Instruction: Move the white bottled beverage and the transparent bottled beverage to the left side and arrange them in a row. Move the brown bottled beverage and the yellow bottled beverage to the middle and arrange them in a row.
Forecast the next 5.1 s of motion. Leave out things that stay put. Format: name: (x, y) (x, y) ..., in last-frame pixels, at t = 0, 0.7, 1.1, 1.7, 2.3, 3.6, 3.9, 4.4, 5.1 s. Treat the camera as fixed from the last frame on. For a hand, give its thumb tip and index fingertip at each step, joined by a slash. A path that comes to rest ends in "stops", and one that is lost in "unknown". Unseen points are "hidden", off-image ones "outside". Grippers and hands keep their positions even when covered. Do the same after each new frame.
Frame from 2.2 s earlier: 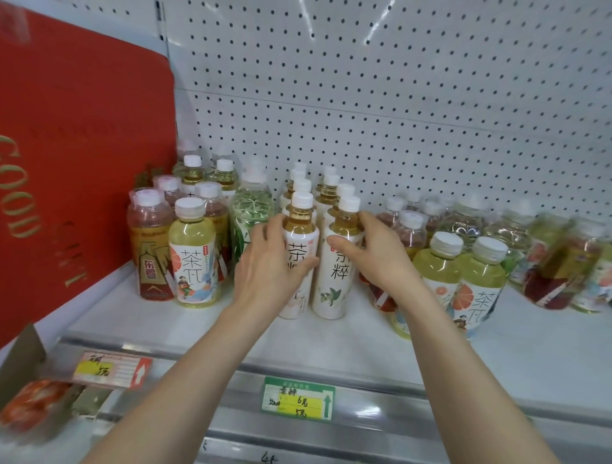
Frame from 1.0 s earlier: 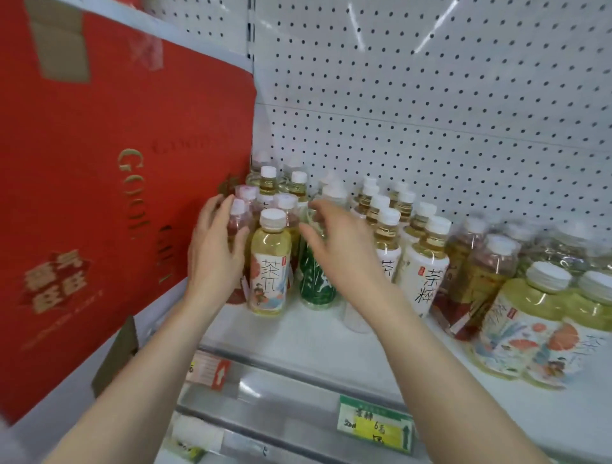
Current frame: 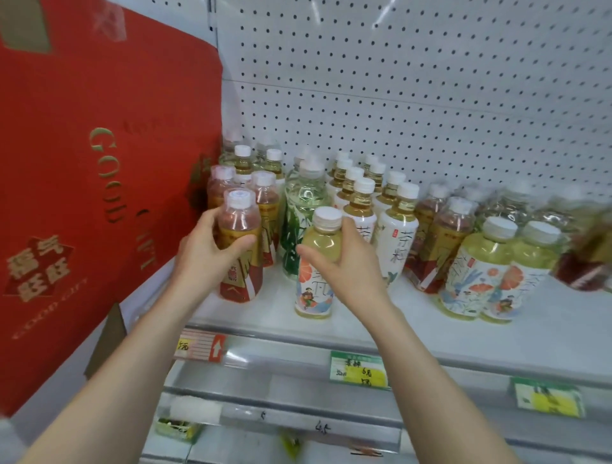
yellow tea bottle with grapefruit label: (318, 264) (563, 317) outside outside outside outside stops
brown energy drink bottle: (239, 246) (436, 282) (566, 296) (547, 293) (547, 293) (599, 298) (607, 284) stops
yellow tea bottle with floral label: (478, 269) (478, 269) (478, 269) (478, 269) (478, 269) (478, 269) (478, 269) (482, 274) (518, 302)
yellow tea bottle with grapefruit label: (520, 273) (520, 273) (520, 273) (520, 273) (520, 273) (520, 273) (520, 273) (546, 286) outside
brown energy drink bottle: (588, 256) (588, 256) (588, 256) (588, 256) (603, 258) (587, 271) (596, 259) stops
left hand: (253, 238)/(231, 207) (480, 280)/(439, 231) outside/(593, 256) outside outside/(609, 237) outside/(580, 263) (594, 295)/(565, 256) (505, 268)/(474, 237) (563, 301)/(507, 266)
right hand: (297, 245)/(325, 218) (577, 288)/(585, 266) outside outside outside (592, 239)/(603, 218) outside (556, 237)/(562, 210) (611, 297)/outside

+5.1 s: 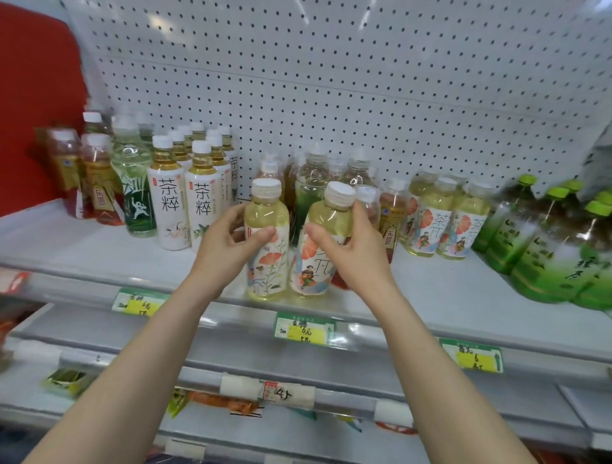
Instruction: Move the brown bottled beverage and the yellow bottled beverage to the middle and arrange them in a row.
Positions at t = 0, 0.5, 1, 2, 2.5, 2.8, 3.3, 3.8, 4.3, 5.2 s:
brown energy drink bottle: (364, 206) (364, 206) (364, 206) (364, 206) (364, 206) (364, 206) (364, 206) (364, 206) (357, 238) (363, 245)
yellow tea bottle with floral label: (267, 240) (403, 243) (450, 254) (452, 233) (443, 232) (444, 230) (440, 229) (441, 222) stops
yellow tea bottle with grapefruit label: (322, 240) (508, 263) (490, 238) (495, 235) (481, 234) (483, 233) (475, 233) stops
clear bottle with green label: (312, 187) (312, 187) (312, 187) (312, 187) (312, 187) (312, 187) (312, 187) (312, 187) (316, 205) (207, 204)
clear bottle with green label: (358, 172) (358, 172) (358, 172) (358, 172) (358, 172) (358, 172) (358, 172) (358, 172) (358, 172) (319, 211)
left hand: (276, 232)/(262, 209) (423, 236)/(402, 206) (471, 244)/(446, 222) (465, 232)/(445, 198) (445, 237)/(438, 198) (448, 240)/(438, 195) (443, 239)/(433, 196) (455, 238)/(459, 203) (328, 171)/(304, 144) (221, 167)/(212, 152)
right hand: (308, 226)/(329, 207) (487, 241)/(517, 221) (479, 222)/(501, 204) (487, 222)/(499, 190) (478, 215)/(482, 203) (475, 213)/(490, 189) (468, 215)/(479, 202) (505, 193)/(519, 182) (349, 205)/(368, 182) (318, 158)/(342, 147)

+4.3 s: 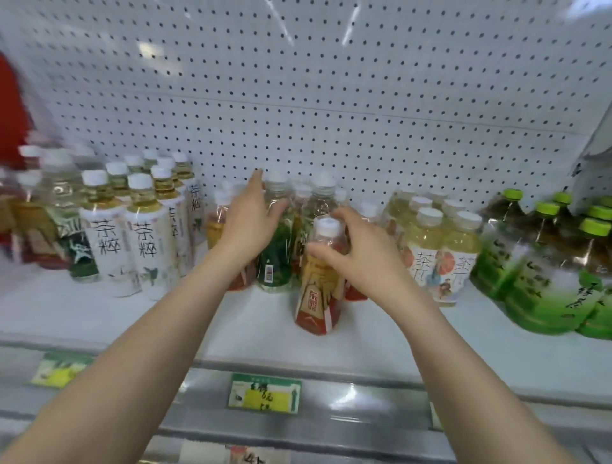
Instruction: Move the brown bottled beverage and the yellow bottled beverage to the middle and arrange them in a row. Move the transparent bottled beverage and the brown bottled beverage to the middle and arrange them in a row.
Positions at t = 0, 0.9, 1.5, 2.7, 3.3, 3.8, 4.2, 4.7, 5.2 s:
brown energy drink bottle: (320, 277) (328, 285) (338, 276) (301, 250) stops
clear bottle with green label: (274, 239) (125, 255) (127, 286) (127, 286) (127, 286) (110, 261) (93, 250) (103, 239) (103, 239)
clear bottle with green label: (318, 206) (278, 246) (198, 252) (198, 252) (198, 252) (192, 254) (166, 239) (160, 224) (160, 224)
brown energy drink bottle: hidden (5, 211) (5, 211) (5, 211) (5, 211) (5, 211) (5, 211) (5, 211) outside
left hand: (287, 200)/(259, 170) (149, 206)/(144, 188) (172, 202)/(156, 164) (188, 210)/(180, 182) (170, 223)/(119, 176) (154, 253)/(117, 205) (126, 252)/(100, 198) outside outside
right hand: (305, 242)/(330, 211) (273, 187)/(301, 172) (325, 224)/(361, 204) (291, 213)/(314, 189) (255, 206)/(270, 185) (168, 238)/(217, 199) (148, 222)/(199, 193) (14, 205)/(17, 175) (22, 193)/(29, 168)

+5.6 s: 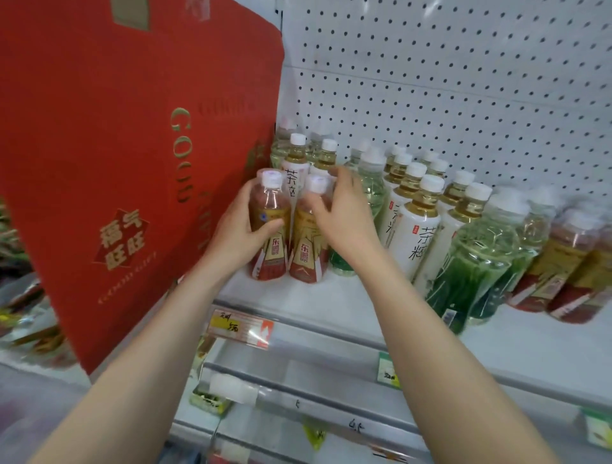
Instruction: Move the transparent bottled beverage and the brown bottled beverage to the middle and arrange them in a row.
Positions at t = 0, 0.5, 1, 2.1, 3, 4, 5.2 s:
brown energy drink bottle: (270, 227) (304, 245) (521, 318) outside outside outside outside
brown energy drink bottle: (311, 232) (365, 253) (549, 319) outside outside outside outside
brown energy drink bottle: hidden hidden hidden outside outside (546, 266) (533, 291)
left hand: (282, 221)/(263, 180) (313, 233)/(297, 190) (539, 300)/(490, 224) outside outside (515, 263)/(518, 197) (519, 269)/(515, 193)
right hand: (306, 194)/(330, 168) (359, 226)/(392, 195) (588, 284)/(579, 237) outside outside (541, 229)/(538, 203) (530, 209)/(521, 190)

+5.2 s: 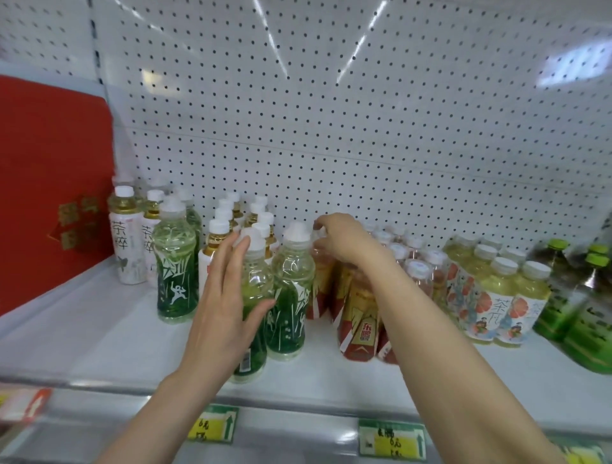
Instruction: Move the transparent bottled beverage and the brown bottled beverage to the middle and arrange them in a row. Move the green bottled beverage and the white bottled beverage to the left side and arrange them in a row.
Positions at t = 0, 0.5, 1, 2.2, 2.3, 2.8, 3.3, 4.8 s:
clear bottle with green label: (252, 301) (252, 301) (252, 301) (252, 301) (252, 301) (252, 301) (252, 301) (231, 306)
clear bottle with green label: (291, 292) (291, 292) (291, 292) (291, 292) (291, 292) (291, 292) (291, 292) (276, 297)
brown energy drink bottle: (416, 282) (416, 282) (433, 327) (469, 325) (472, 326) (445, 319) (447, 320) (428, 318)
brown energy drink bottle: (322, 276) (329, 312) (348, 296) (369, 314) (372, 314) (348, 308) stops
left hand: (276, 298)/(245, 233) (319, 337)/(318, 284) (353, 306)/(328, 265) (387, 315)/(353, 285) (399, 326)/(351, 283) (377, 333)/(339, 279) (381, 331)/(346, 275) (259, 293)/(234, 249)
right hand: (317, 242)/(316, 227) (337, 284)/(335, 258) (410, 294)/(427, 258) (446, 296)/(460, 274) (451, 297)/(458, 272) (428, 296)/(431, 270) (430, 292)/(440, 264) (276, 250)/(303, 229)

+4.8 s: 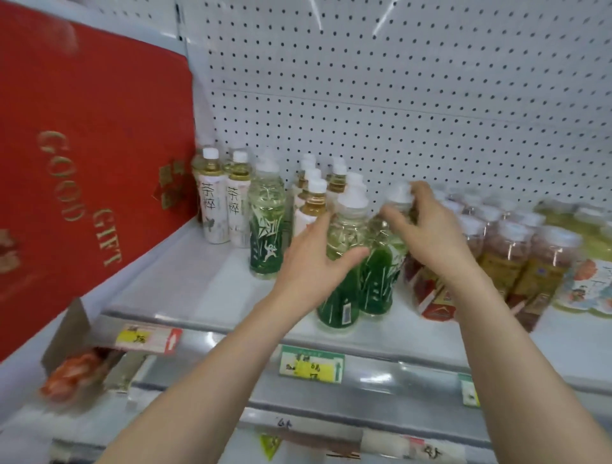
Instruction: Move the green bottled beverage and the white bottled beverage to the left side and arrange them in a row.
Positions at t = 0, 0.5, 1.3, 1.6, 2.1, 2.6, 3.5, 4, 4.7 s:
clear bottle with green label: (344, 260) (264, 251) (259, 243) stops
clear bottle with green label: (384, 254) (364, 259) (357, 273) stops
white-label tea bottle: (213, 197) (213, 197) (211, 198) (204, 199) (165, 231) (165, 230) (287, 271) (329, 256) (326, 264)
white-label tea bottle: (239, 199) (239, 199) (239, 199) (233, 198) (192, 235) (201, 234) (369, 279) (427, 278) (430, 256)
left hand: (373, 249)/(337, 207) (287, 234)/(261, 193) (218, 162)/(211, 147) (208, 163)/(201, 158) (165, 183)/(156, 170) (179, 234)/(157, 204) (309, 282)/(277, 236) (352, 267)/(313, 231) (294, 230)/(246, 194)
right hand: (382, 207)/(403, 187) (363, 209)/(392, 194) (231, 146)/(234, 131) (230, 168)/(236, 158) (195, 188)/(194, 181) (173, 233)/(214, 217) (353, 265)/(380, 247) (410, 266)/(433, 244) (359, 209)/(406, 159)

